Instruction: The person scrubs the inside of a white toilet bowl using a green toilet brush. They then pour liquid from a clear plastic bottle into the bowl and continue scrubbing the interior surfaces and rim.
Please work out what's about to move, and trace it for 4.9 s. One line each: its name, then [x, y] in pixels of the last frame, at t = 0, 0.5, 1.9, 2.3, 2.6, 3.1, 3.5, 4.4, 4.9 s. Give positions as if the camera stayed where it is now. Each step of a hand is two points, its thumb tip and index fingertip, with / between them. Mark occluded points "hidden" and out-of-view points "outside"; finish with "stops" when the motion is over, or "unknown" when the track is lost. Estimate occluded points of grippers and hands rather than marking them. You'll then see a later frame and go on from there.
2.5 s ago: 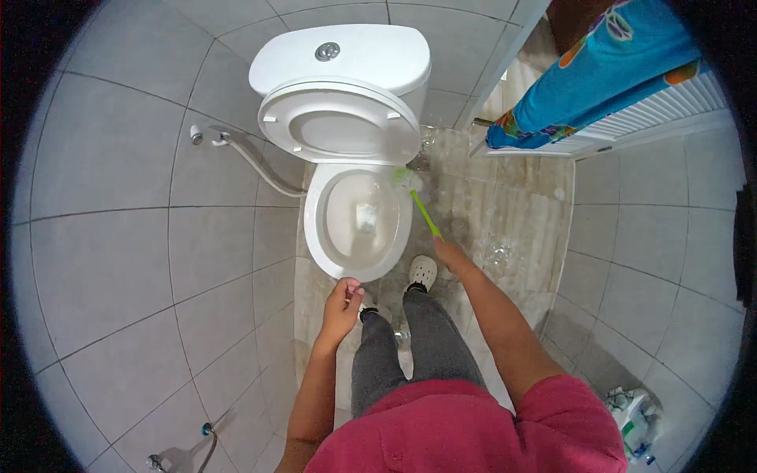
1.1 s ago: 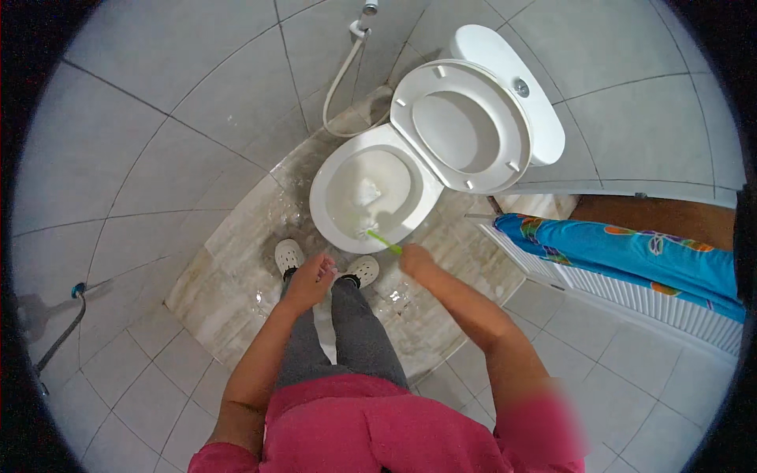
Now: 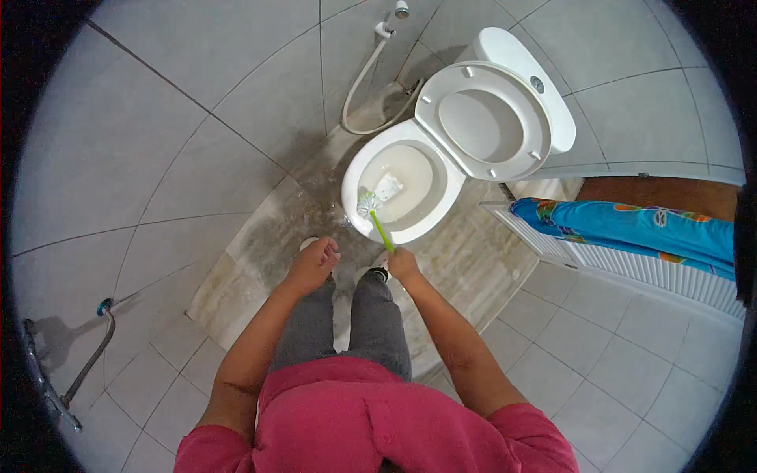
green toilet brush: [377, 221] [365, 216] [366, 180] [425, 159] [428, 178] [435, 165] [434, 163] [454, 206] [449, 208]
white toilet seat ring: [518, 101] [518, 101] [518, 101] [518, 101] [518, 101] [518, 101] [518, 101] [518, 101] [520, 121]
left hand: [336, 257]/[332, 250] [298, 251]/[296, 243] [304, 226]/[301, 220] [334, 225]/[332, 217] [358, 217]/[355, 211] [376, 216]/[371, 209] [390, 213]/[385, 208] [419, 219]/[418, 211] [530, 136]/[547, 119]
right hand: [390, 257]/[393, 260] [379, 247]/[385, 250] [392, 205]/[398, 211] [443, 191]/[449, 197] [445, 198]/[452, 206] [454, 193]/[459, 200] [453, 193]/[457, 203] [453, 243]/[447, 257] [439, 241]/[428, 253]

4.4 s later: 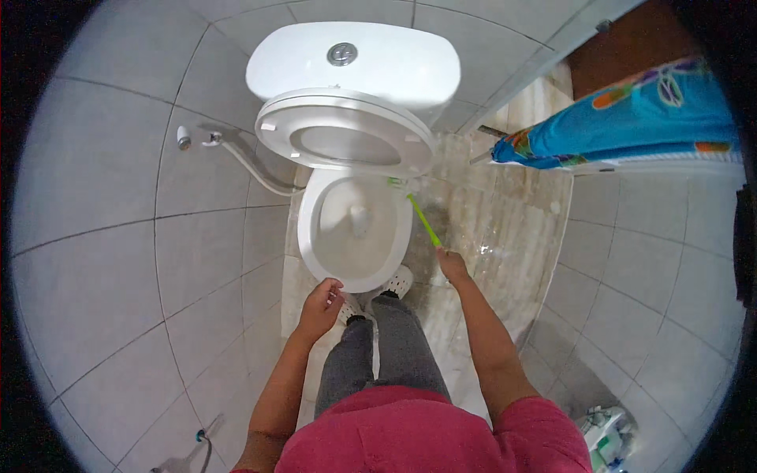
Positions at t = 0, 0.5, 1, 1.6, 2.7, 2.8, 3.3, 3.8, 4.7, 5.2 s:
green toilet brush: [418, 209] [417, 212] [424, 218] [417, 205] [390, 183] [362, 176] [365, 178] [394, 181] [455, 201] [502, 233]
white toilet seat ring: [343, 117] [355, 116] [338, 189] [338, 296] [312, 292] [312, 292] [312, 292] [312, 292] [319, 181] [319, 188]
white toilet lid: [345, 143] [345, 143] [345, 143] [345, 143] [345, 143] [345, 143] [345, 143] [345, 143] [347, 127] [341, 127]
left hand: [341, 295]/[338, 287] [358, 144]/[355, 103] [342, 222]/[338, 189] [342, 314]/[340, 290] [345, 314]/[343, 287] [345, 310]/[342, 282] [347, 311]/[339, 282] [347, 310]/[340, 282] [343, 167]/[335, 101] [351, 178]/[342, 106]
right hand: [437, 251]/[442, 264] [424, 254]/[424, 268] [430, 252]/[423, 264] [449, 239]/[462, 245] [428, 207]/[445, 209] [396, 198]/[415, 200] [398, 199]/[419, 203] [426, 200]/[447, 203] [485, 251]/[498, 260] [519, 286]/[524, 294]

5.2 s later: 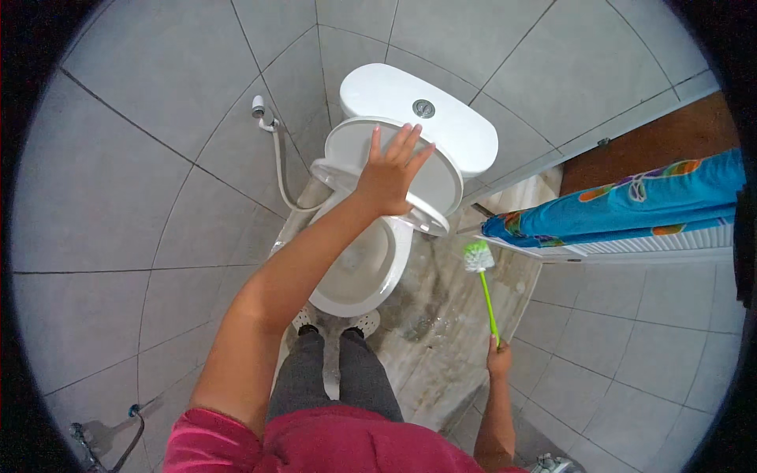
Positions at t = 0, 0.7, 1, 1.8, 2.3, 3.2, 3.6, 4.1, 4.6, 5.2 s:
green toilet brush: [486, 291] [453, 247] [390, 201] [401, 208] [405, 213] [419, 245] [409, 290] [410, 301] [395, 288] [377, 320]
white toilet seat ring: [383, 200] [308, 271] hidden hidden hidden [426, 166] [422, 169] [420, 164] [391, 148] [391, 148]
white toilet lid: [400, 163] [359, 233] [350, 243] [347, 240] [357, 240] [403, 176] [398, 178] [392, 178] [385, 183] [385, 183]
left hand: [409, 203]/[433, 147] [362, 277]/[372, 261] [353, 298]/[360, 286] [350, 300]/[358, 284] [350, 295]/[359, 273] [425, 160]/[437, 120] [426, 158]/[435, 118] [428, 158]/[435, 114] [324, 267]/[318, 235] [254, 322]/[249, 303]
right hand: [493, 336]/[494, 346] [480, 280]/[486, 291] [424, 223]/[436, 229] [429, 231]/[440, 236] [432, 239]/[443, 247] [412, 272]/[407, 291] [405, 315]/[397, 326] [402, 335]/[403, 341] [395, 322]/[396, 333] [374, 351]/[377, 362]

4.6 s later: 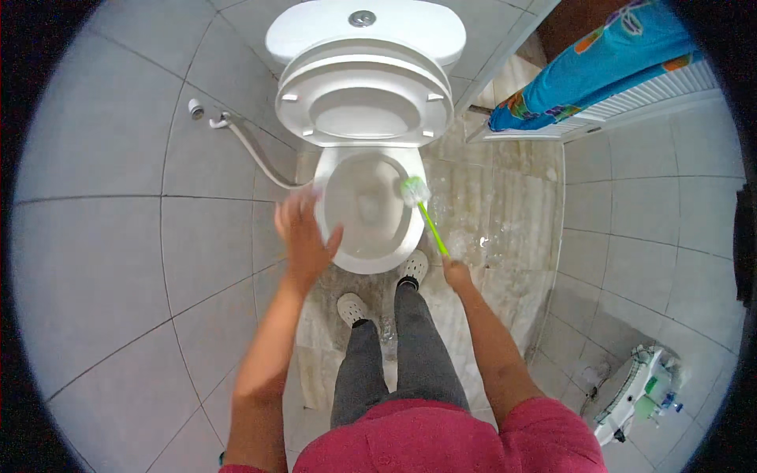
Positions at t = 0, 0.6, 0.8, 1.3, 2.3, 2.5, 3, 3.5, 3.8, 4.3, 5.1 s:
green toilet brush: [428, 220] [424, 261] [427, 234] [419, 262] [370, 259] [416, 263] [339, 233] [327, 202] [352, 250] [347, 204] [359, 160]
left hand: [338, 226]/[315, 195] [299, 317]/[285, 301] [309, 315]/[297, 298] [304, 319]/[294, 304] [297, 317]/[286, 304] [293, 318]/[281, 306] [285, 322]/[273, 312] [292, 311]/[278, 306] [307, 311]/[291, 307] [308, 310]/[291, 304] [310, 298]/[294, 289]
right hand: [442, 255]/[448, 267] [433, 295]/[440, 305] [436, 274]/[437, 292] [428, 299]/[434, 310] [392, 298]/[398, 296] [432, 299]/[442, 295] [370, 246]/[388, 247] [356, 207]/[373, 199] [378, 229]/[395, 217] [383, 200]/[405, 198] [392, 177]/[412, 178]

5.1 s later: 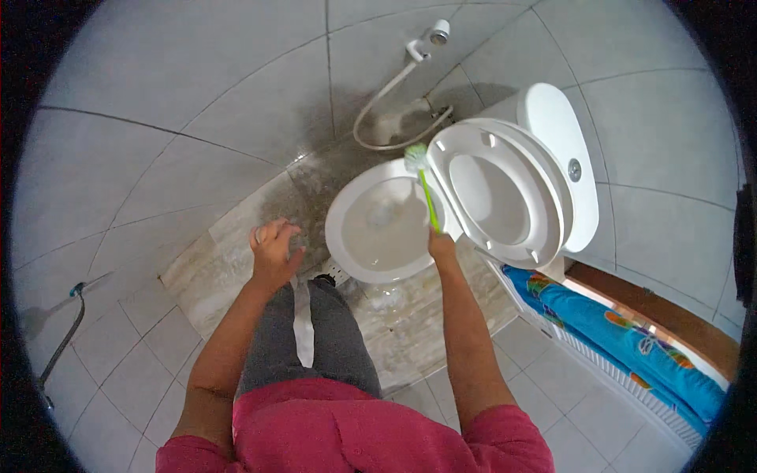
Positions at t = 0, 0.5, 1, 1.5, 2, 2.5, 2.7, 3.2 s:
green toilet brush: [426, 189] [435, 227] [423, 221] [381, 222] [395, 283] [383, 283] [370, 283] [376, 287]
left hand: [301, 251]/[298, 231] [317, 253]/[318, 233] [323, 256]/[325, 234] [318, 266]/[320, 247] [276, 274]/[277, 257] [268, 287]/[273, 266] [271, 293]/[280, 269] [294, 293]/[305, 266]
right hand: [430, 228]/[437, 241] [441, 256]/[448, 267] [423, 251]/[420, 262] [362, 261]/[360, 270] [389, 323]/[389, 324] [375, 317]/[374, 320] [362, 317]/[363, 320] [369, 309]/[370, 311]

